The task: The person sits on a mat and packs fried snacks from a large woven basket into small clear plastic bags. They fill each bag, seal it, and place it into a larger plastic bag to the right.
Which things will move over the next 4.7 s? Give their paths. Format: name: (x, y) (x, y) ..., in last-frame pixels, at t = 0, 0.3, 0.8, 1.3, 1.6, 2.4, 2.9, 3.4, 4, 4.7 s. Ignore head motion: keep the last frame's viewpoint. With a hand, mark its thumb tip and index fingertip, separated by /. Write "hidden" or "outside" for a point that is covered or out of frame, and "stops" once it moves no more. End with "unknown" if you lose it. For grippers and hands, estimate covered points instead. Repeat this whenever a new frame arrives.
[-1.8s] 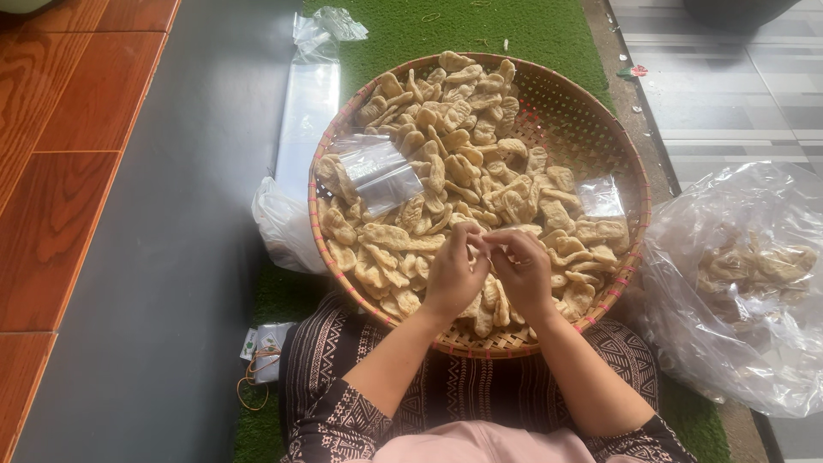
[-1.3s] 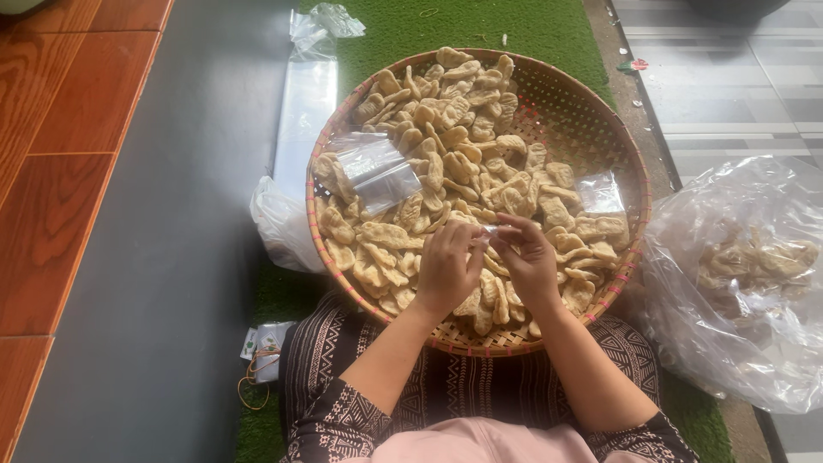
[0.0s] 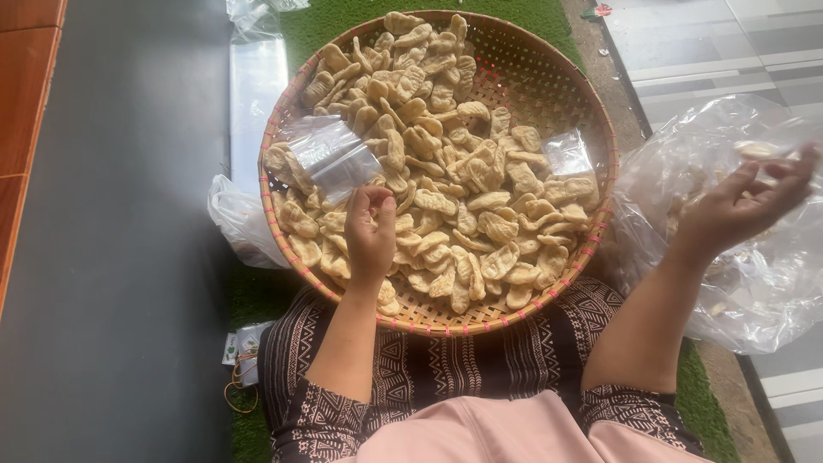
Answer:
small clear bag of snacks: (761, 152) (764, 183) stops
small clear plastic bag: (567, 156) (567, 156) (557, 158) (507, 181) (468, 200) (429, 229) (467, 232) (465, 222) (408, 205) (422, 211)
left hand: (390, 200)/(390, 198) (396, 201)/(398, 199) (400, 203)/(400, 200) (453, 229)/(442, 207) (456, 227)/(441, 218) (459, 242)/(461, 241) (467, 255)/(454, 241) (455, 233)/(444, 217) (399, 205)/(403, 185) (412, 209)/(425, 196)
right hand: (760, 166)/(779, 153) (589, 171)/(596, 146) (566, 164)/(567, 163) (517, 177)/(516, 191) (486, 195)/(493, 208) (446, 249)/(467, 243) (483, 219)/(483, 201) (475, 219)/(474, 185) (544, 165)/(554, 142) (515, 196)/(504, 181)

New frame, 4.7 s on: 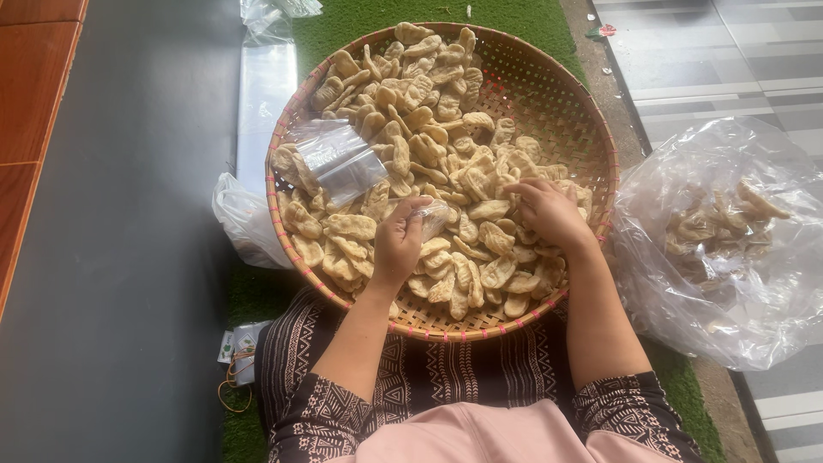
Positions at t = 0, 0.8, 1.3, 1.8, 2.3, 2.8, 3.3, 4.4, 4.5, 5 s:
small clear plastic bag: (430, 216) (429, 215) (429, 215) (431, 213) (444, 219) (458, 223) (476, 253) (557, 227) (532, 247) (408, 197)
fried snack piece: hidden (488, 225) (471, 210) (466, 219) (465, 227) hidden hidden hidden hidden hidden
left hand: (418, 214)/(431, 202) (417, 214)/(430, 202) (418, 214)/(430, 201) (423, 213)/(433, 196) (435, 223)/(451, 212) (456, 244)/(458, 207) (478, 281)/(476, 273) (492, 266)/(487, 271) (482, 244)/(513, 270) (410, 204)/(429, 216)
right hand: (518, 206)/(508, 191) (500, 232)/(486, 214) (492, 221)/(488, 201) (487, 220)/(484, 210) (448, 244)/(452, 231) (460, 245)/(458, 235) (489, 238)/(478, 234) (527, 224)/(529, 225) (505, 240)/(495, 244) (429, 287)/(420, 278)

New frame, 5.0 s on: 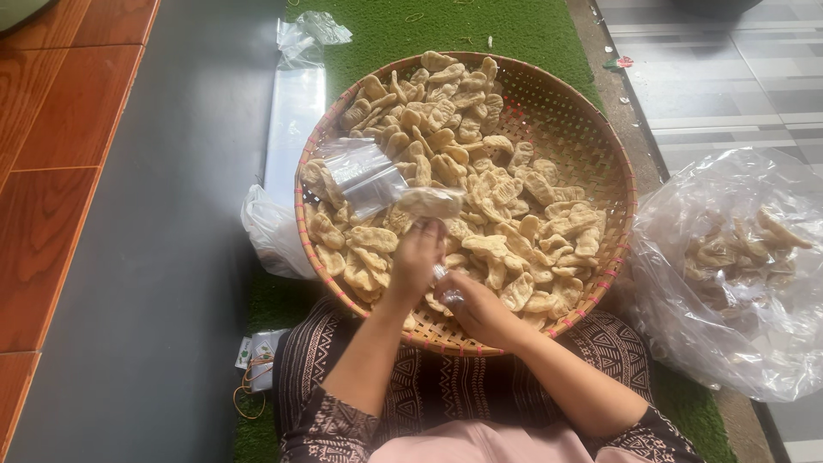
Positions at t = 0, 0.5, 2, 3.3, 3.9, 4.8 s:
small clear plastic bag: (430, 212) (476, 264) (477, 251) (461, 261) (764, 234) hidden
left hand: (431, 219)/(449, 231) (467, 259)/(474, 255) (473, 252)/(466, 252) (451, 248)/(450, 259) (386, 213)/(378, 203) (373, 211)/(372, 207)
right hand: (447, 300)/(439, 290) (480, 258)/(482, 254) (484, 250)/(478, 240) (462, 268)/(467, 263) (757, 213)/(760, 196) (667, 208)/(690, 186)

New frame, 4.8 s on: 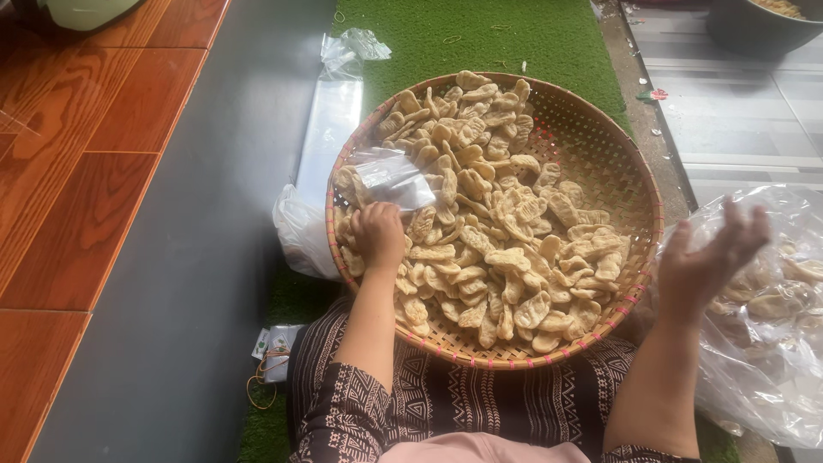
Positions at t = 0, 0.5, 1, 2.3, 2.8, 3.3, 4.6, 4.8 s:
small clear plastic bag: (392, 193) (406, 194) (447, 223) (485, 261) (494, 276) (465, 237) (478, 236) (486, 244)
stack of clear plastic bags: (391, 180) (400, 186) (410, 195) stops
fried snack piece: hidden hidden hidden hidden hidden hidden (527, 224) (496, 247)
left hand: (398, 213)/(397, 209) (397, 199)/(398, 204) (465, 236)/(462, 241) (480, 255)/(477, 240) (480, 270)/(488, 257) (443, 230)/(453, 216) (467, 238)/(480, 221) (473, 243)/(490, 229)
right hand: (695, 230)/(720, 209) (519, 248)/(516, 237) (471, 294)/(461, 264) (496, 284)/(496, 256) (491, 304)/(499, 224) (574, 221)/(572, 220) (530, 227)/(538, 211) (497, 253)/(509, 243)

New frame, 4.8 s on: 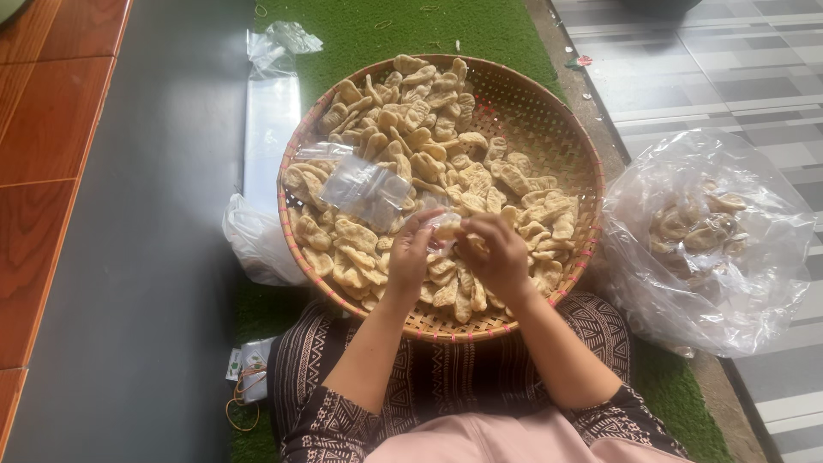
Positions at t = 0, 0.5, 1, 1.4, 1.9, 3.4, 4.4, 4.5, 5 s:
small clear plastic bag: (441, 229) (438, 224) (464, 235) (485, 255) (484, 251) (457, 254) (453, 242) stops
left hand: (428, 230)/(443, 214) (423, 225)/(440, 208) (458, 256)/(444, 203) (465, 290)/(465, 288) (477, 289)/(472, 290) (447, 252)/(452, 245) (452, 248)/(457, 233) (454, 248)/(460, 230) (452, 239)/(445, 245)
right hand: (453, 236)/(462, 224) (435, 250)/(441, 232) (465, 248)/(462, 242) (492, 235)/(485, 234) (474, 249)/(461, 239) (464, 255)/(467, 250) (458, 250)/(449, 238) (456, 252)/(448, 245) (455, 244)/(453, 224)

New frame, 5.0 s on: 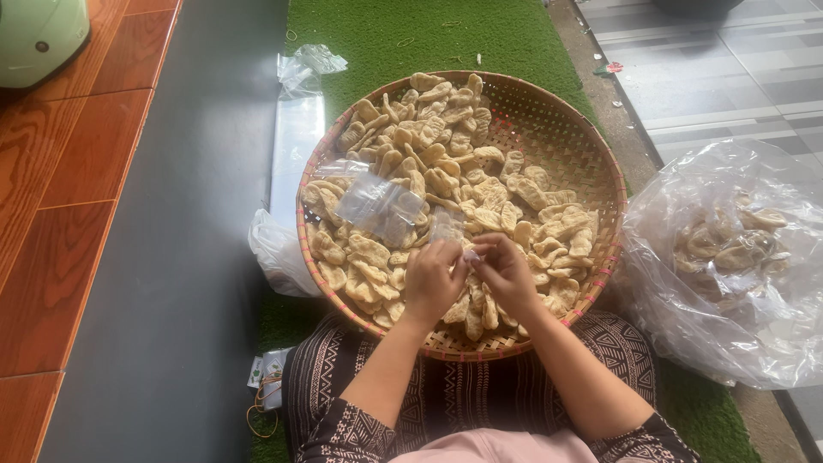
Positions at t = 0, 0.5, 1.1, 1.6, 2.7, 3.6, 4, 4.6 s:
small clear plastic bag: (471, 258) (471, 259) (450, 253) (722, 214) (754, 228) (754, 228) (754, 228) hidden
small clear plastic bag: (446, 228) (446, 228) (446, 228) (446, 228) (443, 227) (473, 260) (464, 252) (394, 209)
left hand: (466, 256)/(459, 262) (471, 255)/(466, 256) (439, 242)/(438, 253) (440, 263)/(437, 247) (419, 234)/(403, 212) (467, 276)/(460, 254) (459, 260)/(450, 238) (394, 219)/(395, 194)
right hand: (469, 262)/(466, 242) (470, 269)/(464, 239) (459, 272)/(469, 269) (718, 210)/(738, 199) (493, 251)/(487, 238) (486, 262)/(480, 244) (479, 260)/(478, 246) (480, 150)/(482, 137)

